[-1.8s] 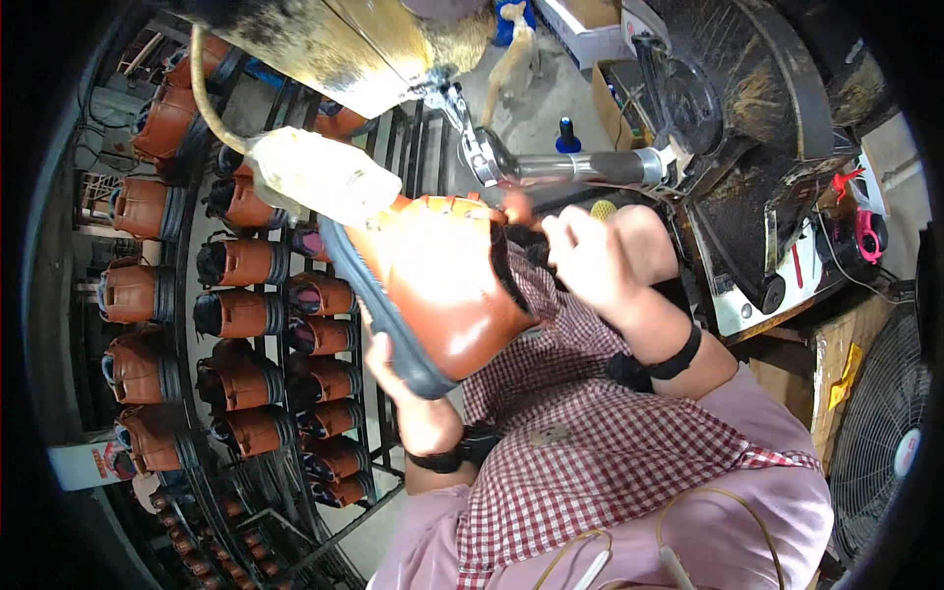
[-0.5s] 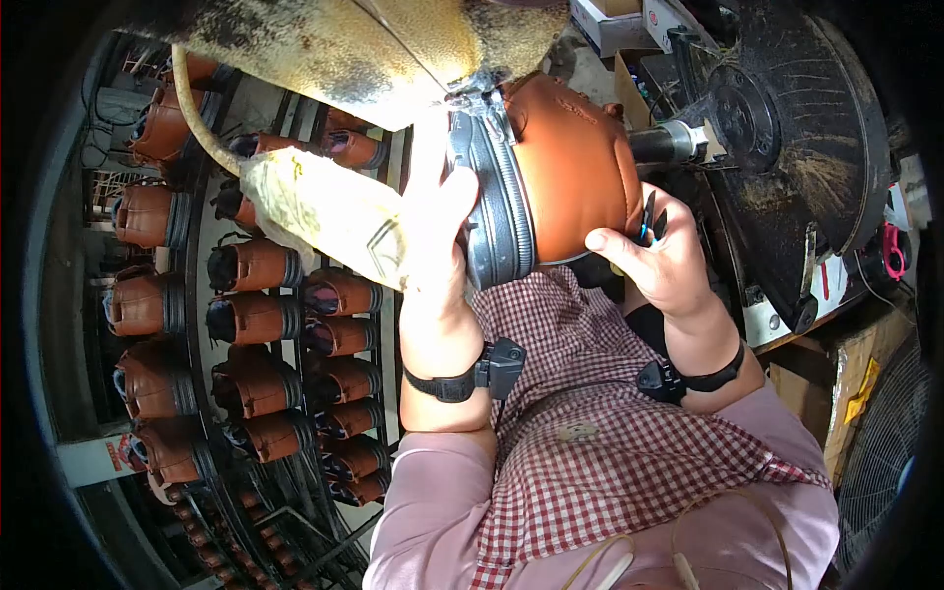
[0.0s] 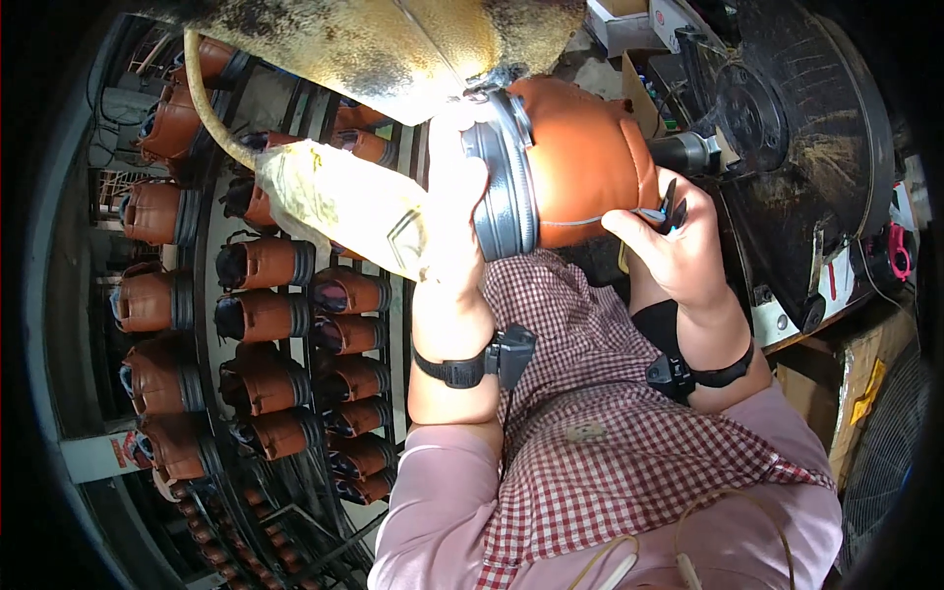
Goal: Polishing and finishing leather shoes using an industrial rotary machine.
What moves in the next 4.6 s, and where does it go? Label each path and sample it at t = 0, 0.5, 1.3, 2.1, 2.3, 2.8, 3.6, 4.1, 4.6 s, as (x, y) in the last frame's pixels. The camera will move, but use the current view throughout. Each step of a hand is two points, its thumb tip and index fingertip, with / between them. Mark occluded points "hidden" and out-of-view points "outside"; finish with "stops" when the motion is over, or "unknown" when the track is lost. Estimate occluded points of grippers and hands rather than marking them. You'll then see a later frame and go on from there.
brown leather boot: (561, 170) (565, 189) (570, 232) (558, 152) (562, 142) (568, 187) (607, 260) (589, 225) (563, 167)
blue-handled thread snips: (670, 209) (687, 200) hidden hidden hidden hidden hidden hidden (665, 256)
left hand: (463, 157)/(474, 121) (450, 214)/(461, 167) (575, 320)/(493, 202) (536, 225)/(474, 131) (490, 171)/(487, 104) (475, 132)/(492, 107) (583, 336)/(518, 231) (519, 237)/(482, 162) (480, 165)/(474, 108)
right hand: (601, 213)/(616, 200) (624, 195)/(646, 197) (690, 141)/(664, 122) (632, 113)/(611, 69) (629, 106)/(609, 66) (646, 168)/(639, 143) (675, 222)/(648, 178) (680, 237)/(640, 194) (699, 217)/(671, 160)

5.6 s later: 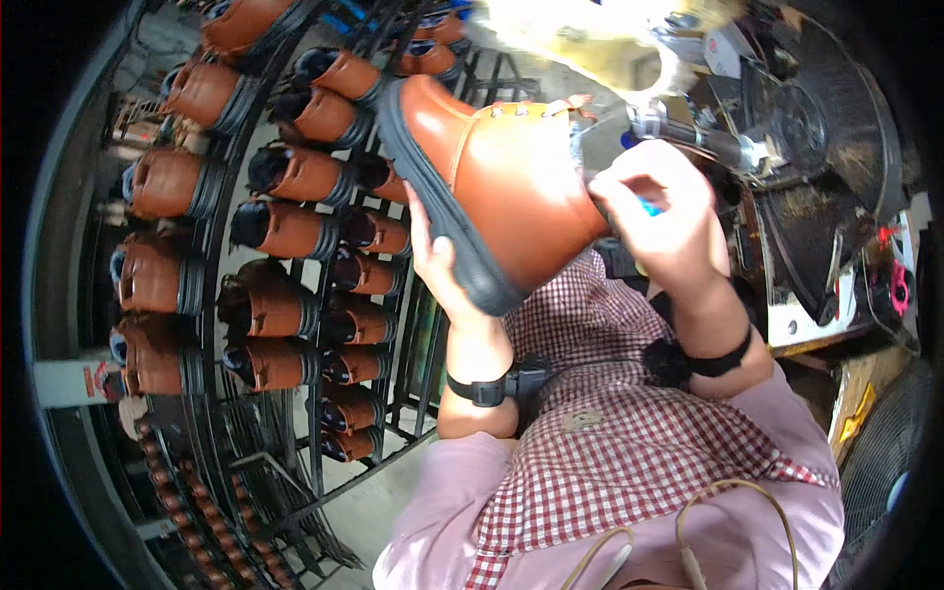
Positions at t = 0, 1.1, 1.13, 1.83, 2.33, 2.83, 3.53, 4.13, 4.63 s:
brown leather boot: (494, 192) (169, 442) (164, 435) (165, 422) stops
brown leather boot: (155, 354) (155, 354) (155, 354) (459, 319) (565, 242) (658, 118) (657, 123) (658, 142) (652, 185)
blue-handled thread snips: (649, 206) (560, 378) (566, 371) (571, 308) (648, 228) (721, 179) (738, 175) (745, 183) (750, 153)
left hand: (442, 238)/(424, 177) (187, 457)/(185, 404) (179, 452)/(178, 399) (536, 409)/(492, 425) (492, 270)/(535, 227) (599, 89)/(597, 62) (582, 77)/(597, 61) (615, 105)/(568, 82) (661, 296)/(585, 193)
right hand: (585, 200)/(594, 178) (546, 397)/(515, 370) (554, 390)/(525, 363) (537, 321)/(538, 329) (614, 238)/(610, 238) (673, 177)/(673, 161) (691, 167)/(694, 152) (695, 170)/(722, 178) (710, 133)/(705, 114)

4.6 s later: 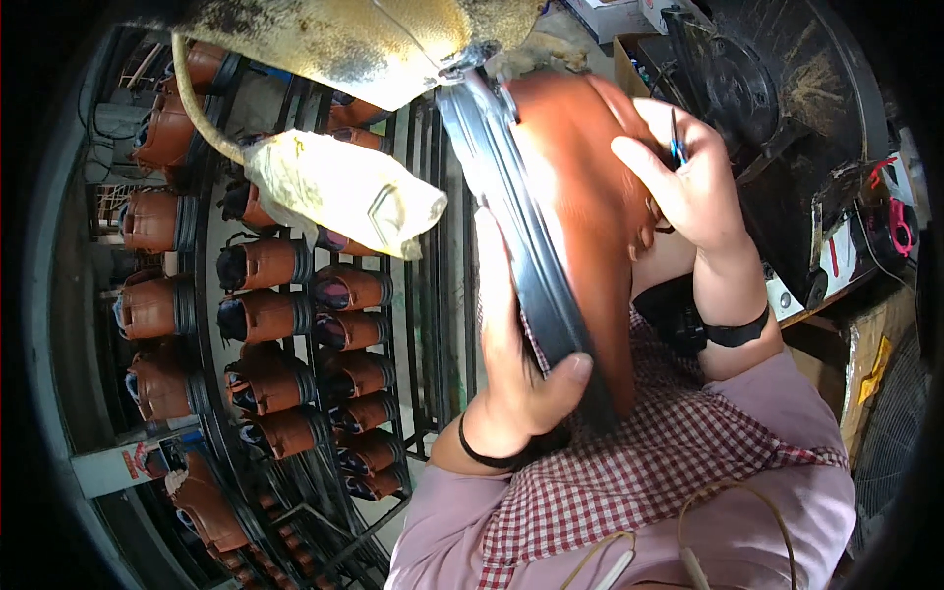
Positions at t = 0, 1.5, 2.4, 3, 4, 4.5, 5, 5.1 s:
brown leather boot: (553, 229) (549, 139) (593, 237) (589, 225) (552, 157) (414, 227) (420, 293) (431, 296)
blue-handled thread snips: (677, 143) hidden (674, 233) (693, 233) (725, 233) (542, 269) (546, 308) (547, 315)
left hand: (578, 353)/(494, 248) (463, 117)/(488, 84) (544, 214)/(460, 150) (524, 276)/(488, 195) (446, 130)/(464, 101) (419, 296)/(355, 254) (366, 335)/(391, 259) (370, 346)/(386, 279)
right hand: (620, 137)/(611, 112) (623, 100)/(612, 78) (660, 199)/(633, 156) (669, 192)/(634, 149) (728, 212)/(698, 194) (517, 270)/(526, 253) (492, 305)/(472, 282) (499, 300)/(490, 288)

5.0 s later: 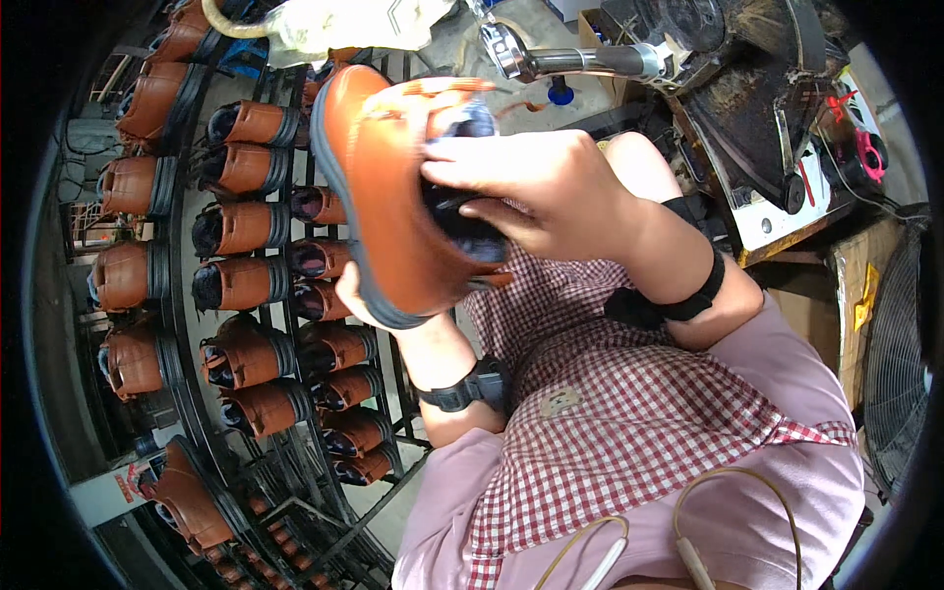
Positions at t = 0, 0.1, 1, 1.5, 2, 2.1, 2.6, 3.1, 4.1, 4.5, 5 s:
brown leather boot: (406, 199) (416, 206) (343, 341) (156, 420) (162, 433) stops
brown leather boot: (137, 361) (137, 361) (137, 361) (137, 361) (137, 361) (137, 352) (254, 351) (530, 217) (531, 67) (530, 60) (538, 86)
blue-handled thread snips: (535, 207) (536, 215) (544, 281) (533, 294) (564, 262) (569, 261) (565, 241) (613, 189) (636, 87) (639, 73) (645, 73)
left hand: (347, 260)/(372, 189) (351, 276)/(367, 208) (321, 432)/(288, 364) (192, 459)/(193, 428) (157, 419)/(162, 387) (125, 376)/(122, 360) (391, 332)/(355, 383) (472, 263)/(485, 217) (448, 45)/(450, 16) (436, 19)/(460, 11) (443, 58)/(447, 54)
right hand: (481, 199)/(460, 171) (486, 203)/(477, 190) (541, 298)/(517, 278) (537, 310)/(512, 290) (556, 285)/(533, 257) (562, 281)/(539, 252) (533, 265)/(531, 268) (584, 205)/(574, 194) (577, 107)/(578, 86) (578, 84)/(592, 80) (587, 74)/(625, 84)

